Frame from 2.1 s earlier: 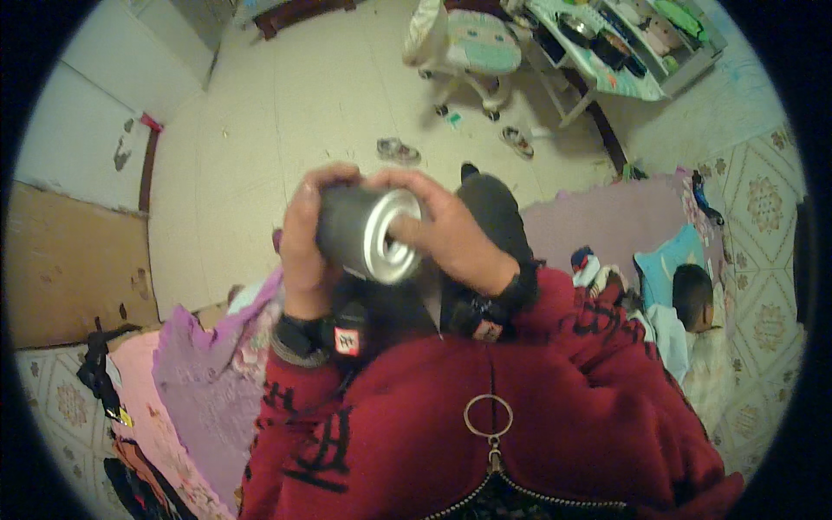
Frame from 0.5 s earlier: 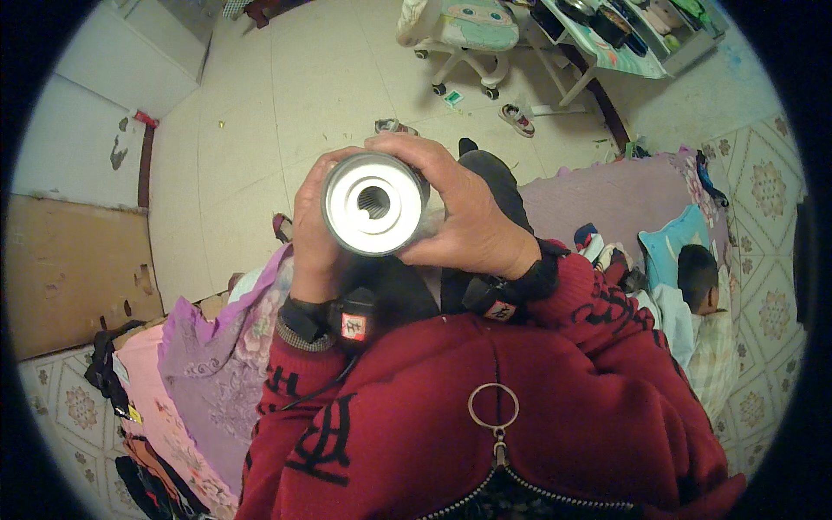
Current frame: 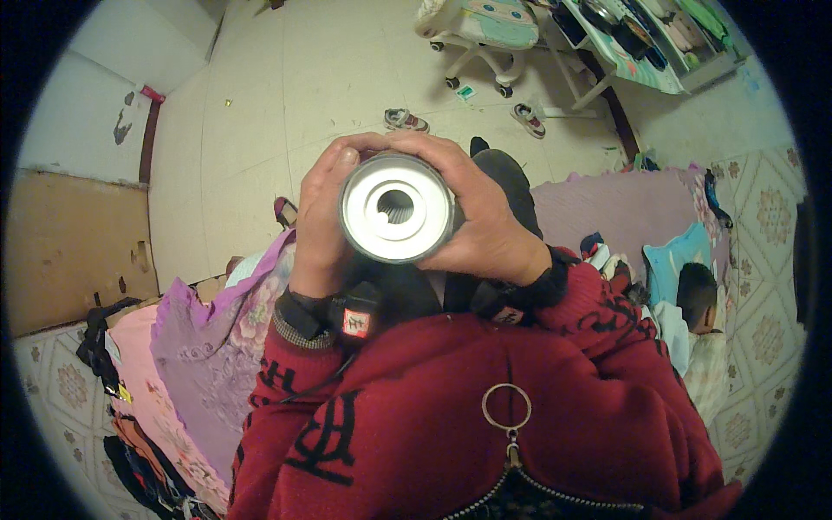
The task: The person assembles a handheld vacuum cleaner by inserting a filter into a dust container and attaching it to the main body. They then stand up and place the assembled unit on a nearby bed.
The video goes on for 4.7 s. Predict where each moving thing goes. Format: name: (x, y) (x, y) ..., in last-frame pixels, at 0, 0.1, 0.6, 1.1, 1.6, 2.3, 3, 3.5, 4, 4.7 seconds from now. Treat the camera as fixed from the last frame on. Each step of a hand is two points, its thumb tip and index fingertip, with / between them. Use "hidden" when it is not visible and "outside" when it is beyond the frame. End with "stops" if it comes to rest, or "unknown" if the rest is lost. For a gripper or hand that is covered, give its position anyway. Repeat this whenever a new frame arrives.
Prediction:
translucent gray dust cup with white filter: (398, 208) (400, 208) (414, 204) (429, 178) (404, 183) (384, 189) (405, 179) (531, 133) hidden hidden
gray handheld vacuum body with orange handle: hidden hidden hidden hidden (305, 363) (303, 372) (254, 297) (384, 155) (421, 133) (464, 139)
left hand: (351, 149)/(383, 141) (351, 147)/(383, 139) (351, 151)/(388, 134) (297, 196)/(318, 187) (247, 342)/(247, 336) (309, 396)/(316, 401) (304, 342)/(299, 336) (403, 283)/(398, 239) (420, 304)/(411, 258) (424, 297)/(429, 252)
right hand: (407, 247)/(398, 145) (407, 248)/(398, 144) (407, 256)/(414, 134) (437, 191)/(426, 141) (422, 175)/(403, 159) (402, 162)/(374, 170) (420, 159)/(396, 157) (564, 126)/(527, 113) (583, 121)/(550, 111) (592, 115)/(551, 100)

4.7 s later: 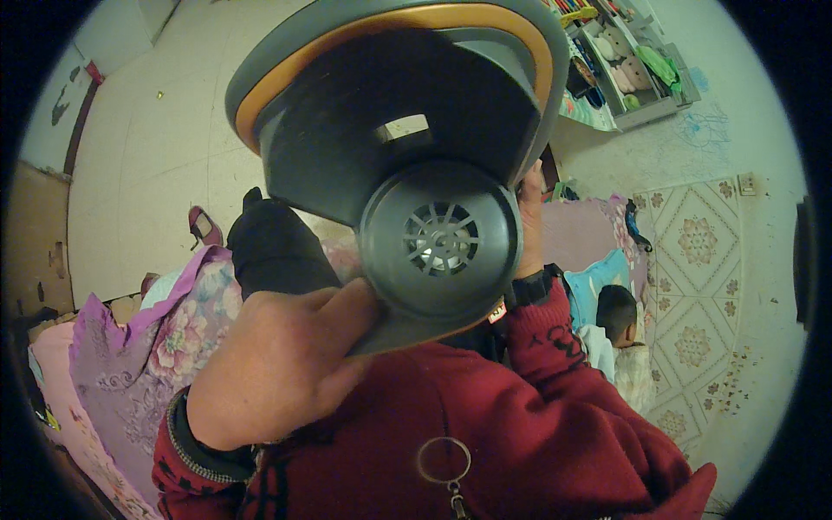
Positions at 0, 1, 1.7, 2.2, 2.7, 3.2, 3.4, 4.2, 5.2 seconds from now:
translucent gray dust cup with white filter: hidden hidden (480, 152) (488, 149) (462, 161) (432, 175) (376, 222) (260, 268) (239, 286)
gray handheld vacuum body with orange handle: (413, 182) (429, 147) (360, 140) (377, 155) (377, 156) (297, 182) (264, 227) (242, 304) (286, 326)
left hand: (363, 355)/(368, 307) (360, 356)/(372, 305) (337, 289)/(343, 245) (345, 282)/(348, 257) (345, 285)/(353, 255) (315, 295)/(303, 254) (288, 325)/(279, 297) (273, 352)/(263, 308) (249, 320)/(227, 251)
right hand: (537, 162)/(496, 141) (561, 152)/(526, 128) (529, 146)/(462, 131) (537, 140)/(466, 123) unknown

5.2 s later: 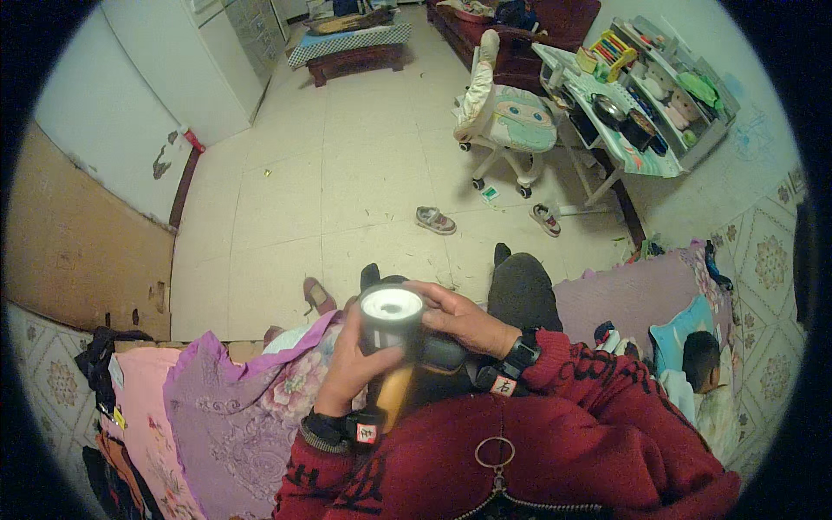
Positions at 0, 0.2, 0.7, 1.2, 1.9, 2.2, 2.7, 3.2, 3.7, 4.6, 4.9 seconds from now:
translucent gray dust cup with white filter: (391, 326) (394, 337) (362, 345) (369, 334) (378, 329) (364, 335) (371, 342) (384, 339) (379, 340) (370, 339) (383, 339)
gray handheld vacuum body with orange handle: (426, 360) (430, 360) (415, 351) (416, 347) (428, 325) (428, 302) (423, 307) stops
left hand: (400, 351)/(382, 300) (398, 364)/(381, 307) (362, 367)/(355, 322) (359, 359)/(359, 313) (368, 352)/(367, 307) (360, 362)/(343, 314) (378, 365)/(351, 318) (385, 361)/(362, 314) (381, 360)/(358, 319) (362, 353)/(346, 320) (378, 362)/(354, 322)
right hand: (420, 319)/(403, 288) (425, 316)/(405, 295) (427, 324)/(413, 326) (415, 391)/(415, 393) (411, 366)/(404, 363) (436, 331)/(431, 329) (440, 337)/(428, 332) (437, 346)/(431, 342) stops

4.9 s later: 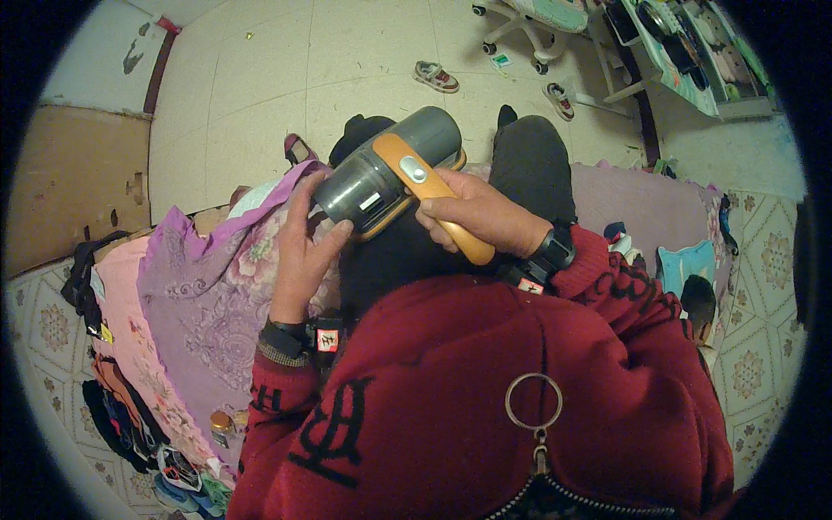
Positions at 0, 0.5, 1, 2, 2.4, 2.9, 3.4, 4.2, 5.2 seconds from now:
left hand: (347, 223)/(321, 172) (350, 225)/(323, 173) (350, 225)/(322, 176) (351, 222)/(322, 173) (340, 213)/(321, 170) (327, 140)/(346, 135) (327, 145)/(343, 139) (362, 233)/(335, 168) (327, 150)/(340, 139)
right hand: (422, 205)/(416, 202) (422, 205)/(416, 201) (422, 208)/(413, 199) (414, 205)/(412, 201) (414, 209)/(409, 198) (424, 224)/(415, 204) (423, 221)/(413, 199) (436, 182)/(427, 175) (434, 115)/(420, 112)

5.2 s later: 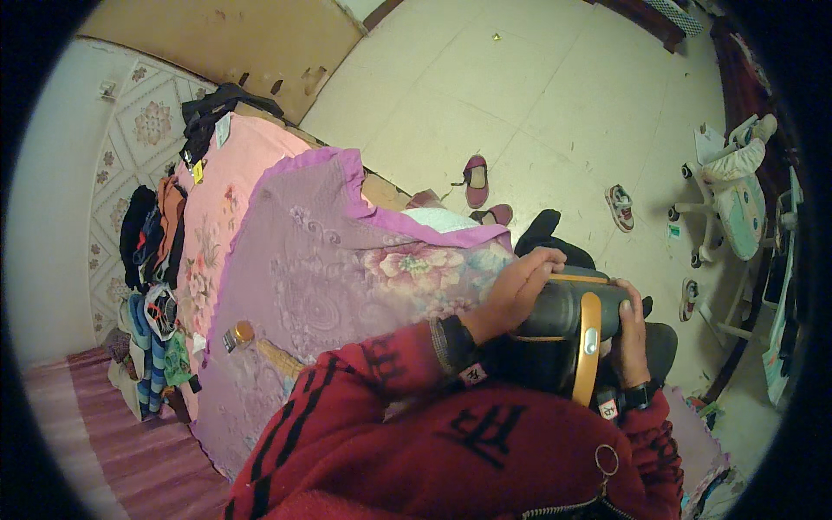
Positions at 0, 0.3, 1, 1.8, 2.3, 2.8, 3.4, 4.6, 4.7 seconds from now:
translucent gray dust cup with white filter: (546, 309) (543, 312) (529, 316) (529, 315) (531, 315) (533, 312) (540, 303) (545, 311) (544, 311)
left hand: (549, 269)/(560, 263) (543, 272)/(553, 265) (512, 258)/(525, 258) (515, 256)/(528, 258) (504, 343)/(513, 283) (506, 340)/(518, 277) (517, 331)/(528, 264) (519, 337)/(533, 276) (519, 336)/(532, 276)
right hand: (626, 303)/(616, 283) (623, 304)/(617, 283) (619, 301)/(608, 283) (619, 301)/(608, 283) (618, 301)/(608, 284) (618, 299)/(607, 283) (623, 298)/(612, 281) (574, 359)/(570, 346) (574, 359)/(570, 346)

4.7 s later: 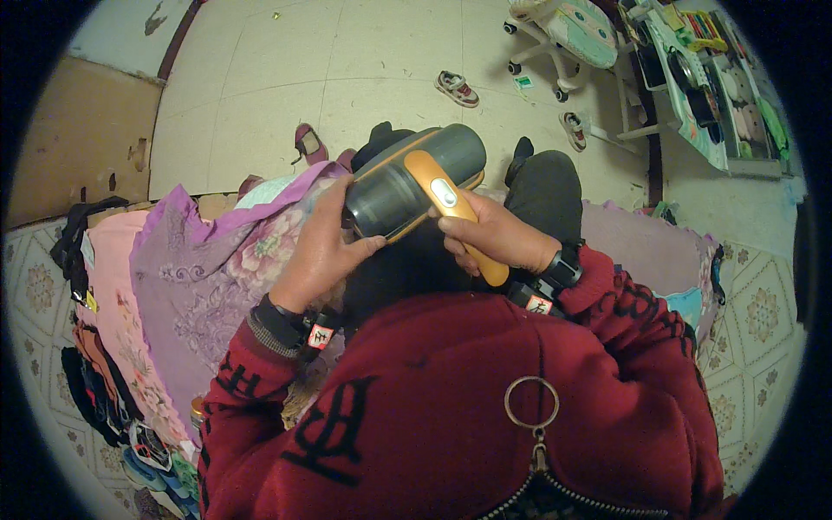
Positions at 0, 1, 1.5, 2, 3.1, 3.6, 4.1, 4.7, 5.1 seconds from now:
translucent gray dust cup with white filter: (386, 201) (387, 200) (390, 185) (398, 179) (379, 188) (346, 180) (350, 180) (367, 186) (383, 199)
gray handheld vacuum body with orange handle: (434, 169) (437, 167) (445, 161) (458, 161) (444, 171) (442, 166) (438, 168) (444, 165) (449, 166)
left hand: (379, 241)/(352, 179) (387, 241)/(349, 173) (385, 220)/(353, 160) (354, 196)/(352, 172) (377, 225)/(343, 167) (345, 208)/(326, 175) (346, 212)/(325, 172) (344, 213)/(351, 183) (360, 227)/(369, 195)
right hand: (441, 223)/(433, 216) (439, 231)/(437, 219) (444, 222)/(438, 210) (470, 208)/(460, 200) (441, 214)/(437, 210) (439, 190)/(440, 196) (435, 202)/(436, 203) (428, 205)/(426, 203) (427, 207)/(420, 198)

